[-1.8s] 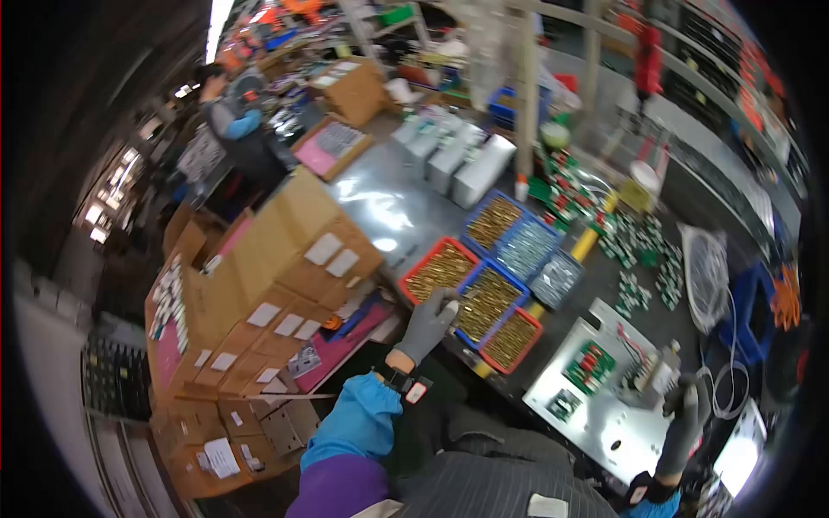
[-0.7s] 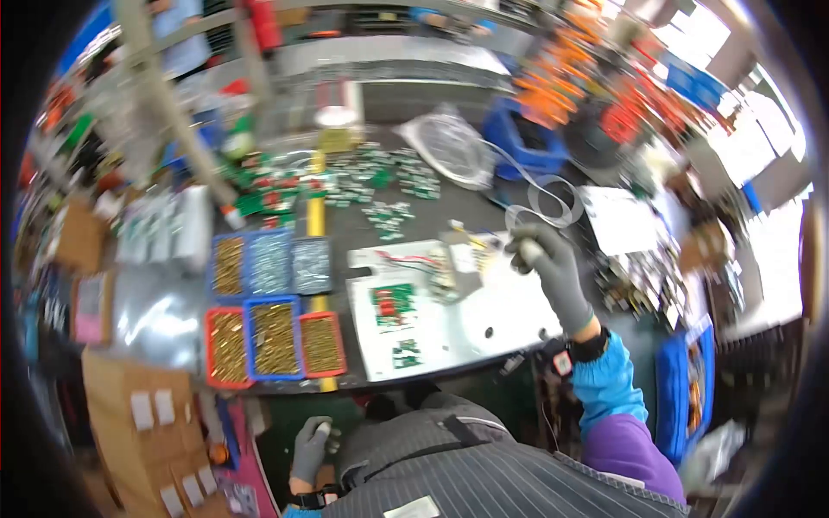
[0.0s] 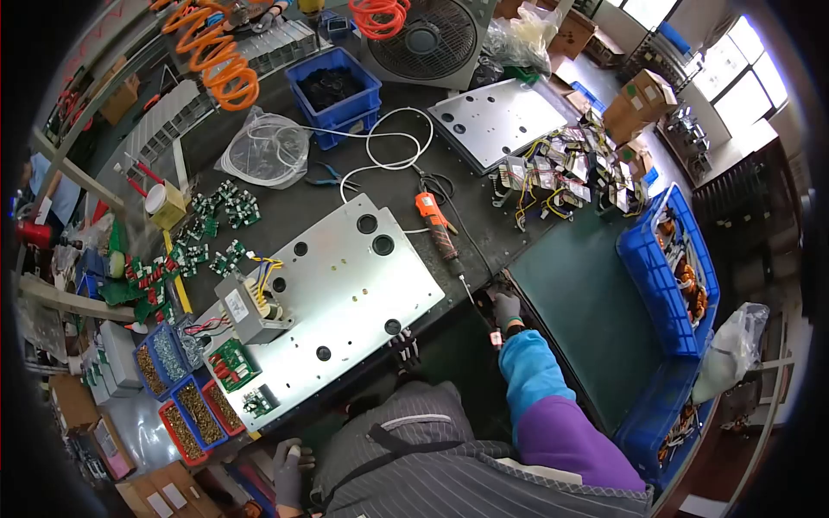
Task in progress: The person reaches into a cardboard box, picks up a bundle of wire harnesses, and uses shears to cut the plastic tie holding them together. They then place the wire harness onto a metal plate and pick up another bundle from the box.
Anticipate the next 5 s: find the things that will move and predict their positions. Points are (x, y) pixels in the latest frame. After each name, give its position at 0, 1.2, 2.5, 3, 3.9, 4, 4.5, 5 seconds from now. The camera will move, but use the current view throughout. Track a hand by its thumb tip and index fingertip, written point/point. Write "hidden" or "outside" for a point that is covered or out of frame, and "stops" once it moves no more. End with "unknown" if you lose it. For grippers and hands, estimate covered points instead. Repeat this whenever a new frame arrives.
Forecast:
small metal cutting blade: hidden hidden outside hidden outside outside outside (138, 514)
left hand: (295, 449)/(300, 444) (261, 491)/(265, 486) outside unknown
right hand: (496, 295)/(491, 294) (345, 438)/(333, 428) outside unknown

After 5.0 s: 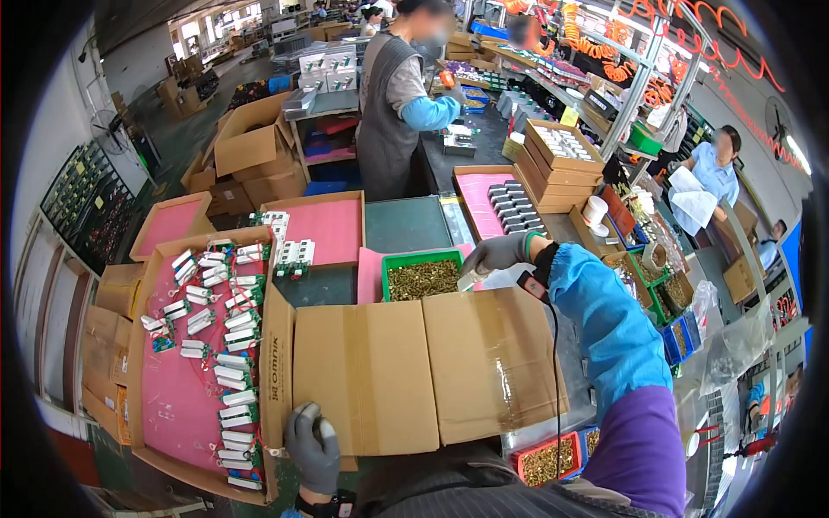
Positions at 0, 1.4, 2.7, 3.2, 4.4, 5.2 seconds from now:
small metal cutting blade: (469, 280) (526, 255) (515, 431) (505, 451) (354, 321) (358, 452)
left hand: (323, 423)/(315, 409) (323, 426)/(318, 412) (332, 435)/(328, 420) (330, 434)/(328, 419) (326, 435)/(322, 421) (326, 440)/(322, 422)
right hand: (483, 274)/(464, 275) (534, 253)/(518, 247) (531, 456)/(530, 443) (523, 465)/(511, 449) (359, 325)/(357, 316) (367, 469)/(369, 460)

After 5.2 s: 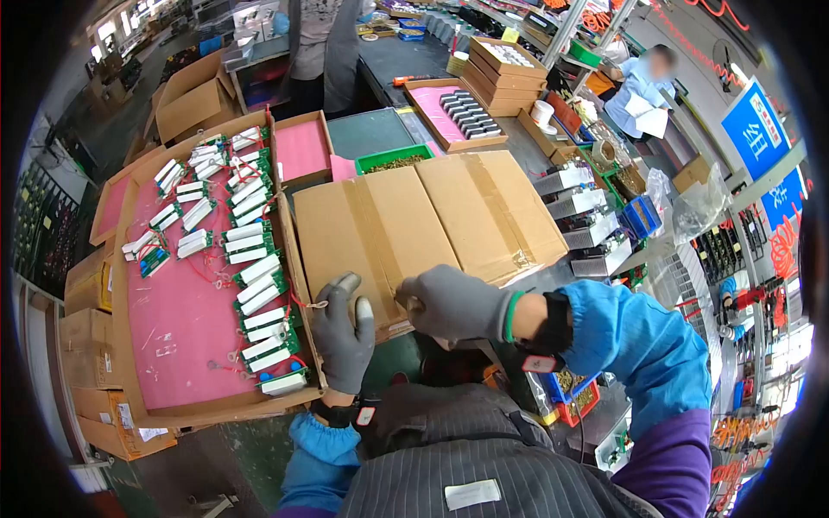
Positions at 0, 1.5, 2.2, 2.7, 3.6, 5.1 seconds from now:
small metal cutting blade: (403, 299) outside hidden hidden hidden hidden
black-handled shears: hidden (630, 502) (630, 502) (630, 502) hidden (599, 206)
left hand: (361, 302)/(354, 281) (644, 487)/(645, 479) (636, 494)/(639, 490) (641, 489)/(642, 485) (601, 426)/(600, 413) (525, 254)/(535, 242)
right hand: (418, 313)/(414, 309) outside outside outside (655, 509)/(656, 514) (596, 212)/(619, 194)

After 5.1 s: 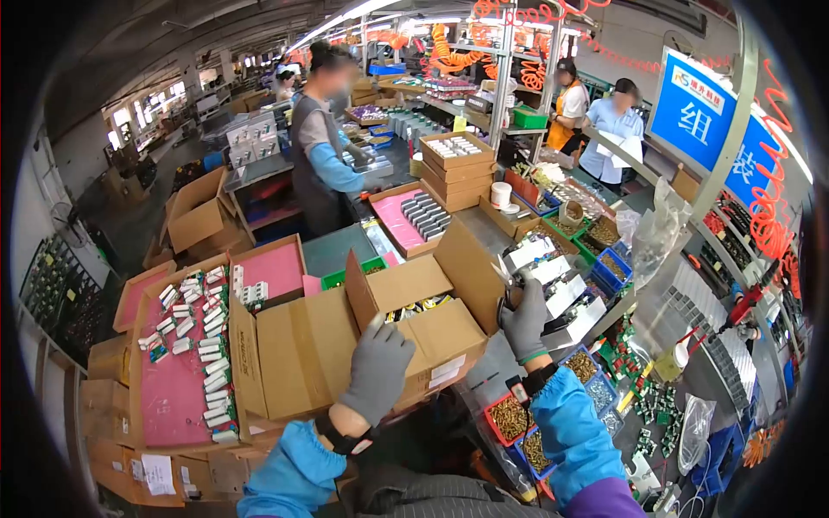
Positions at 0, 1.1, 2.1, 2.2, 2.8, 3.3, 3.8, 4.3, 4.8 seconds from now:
black-handled shears: (508, 287) (502, 325) (438, 276) (445, 271) (408, 234) (407, 239) (444, 282) (433, 280) (432, 281)
cardboard box of wire harnesses: (427, 317) (391, 328) (412, 339) (416, 343) (407, 341) (408, 334) (417, 330) stops
bundle of wire harnesses: hidden hidden (409, 299) (409, 299) (409, 299) (409, 299) (411, 282) stops
left hand: (403, 354)/(410, 342) (403, 325)/(390, 315) (384, 373)/(389, 370) (403, 381)/(399, 381) (404, 389)/(392, 343) (394, 370)/(377, 334) (405, 278)/(407, 275) (407, 271)/(409, 267) (413, 277)/(412, 268)
right hand: (506, 295)/(525, 270) (497, 336)/(499, 321) (448, 283)/(439, 256) (448, 277)/(437, 259) (410, 227)/(413, 212) (405, 249)/(408, 230) (441, 262)/(429, 288) (433, 261)/(422, 289) (430, 263)/(420, 291)

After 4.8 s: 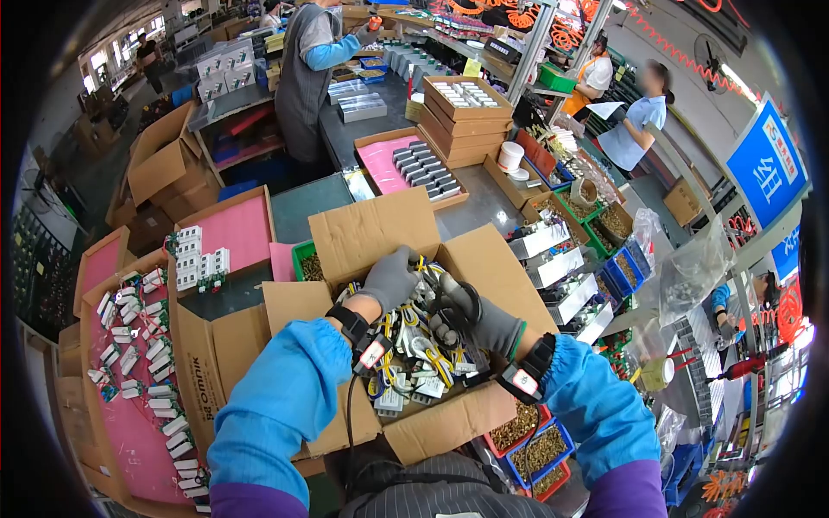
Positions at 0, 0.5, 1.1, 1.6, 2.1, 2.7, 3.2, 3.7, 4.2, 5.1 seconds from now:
black-handled shears: (447, 297) (442, 290) (441, 284) (455, 280) (427, 304) (404, 306) (404, 305) (396, 308) (398, 311) (405, 311)
bundle of wire harnesses: (421, 284) (421, 282) (420, 283) (426, 283) (387, 293) stops
left hand: (415, 275)/(414, 261) (414, 273)/(413, 260) (430, 267)/(425, 255) (427, 274)/(424, 270) (373, 267)/(376, 264) (378, 272)/(377, 270) (377, 270)/(377, 269) (379, 270)/(379, 268) stops
right hand: (449, 274)/(429, 309) (443, 271)/(428, 303) (436, 284)/(432, 295) (467, 265)/(454, 292) (421, 292)/(404, 326) (407, 284)/(392, 310) (407, 290)/(394, 320) (398, 294)/(389, 319) (396, 297)/(395, 315) (406, 297)/(393, 320)

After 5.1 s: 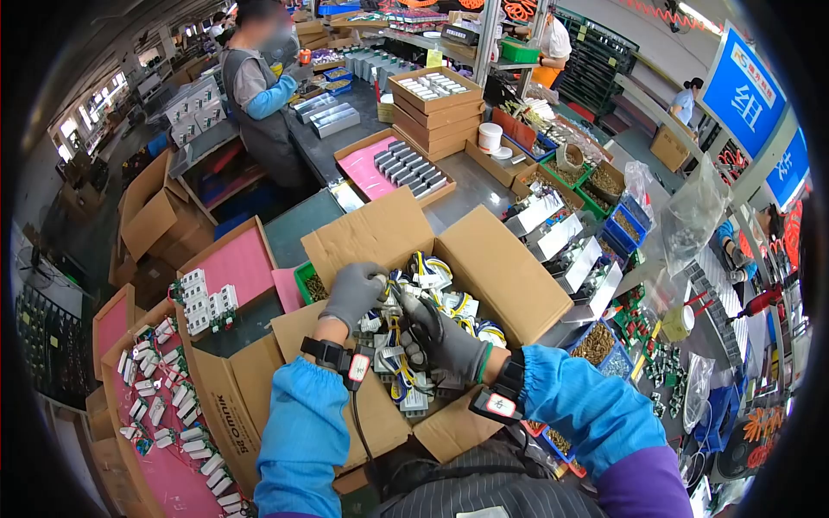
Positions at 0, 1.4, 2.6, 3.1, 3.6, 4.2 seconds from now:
black-handled shears: (409, 311) (408, 307) (394, 318) (395, 316) (390, 311) (405, 292)
right hand: (408, 297)/(400, 322) (408, 290)/(394, 313) (399, 303)/(378, 305) (394, 312)/(381, 314) (381, 298)/(382, 305) (405, 287)/(397, 299)

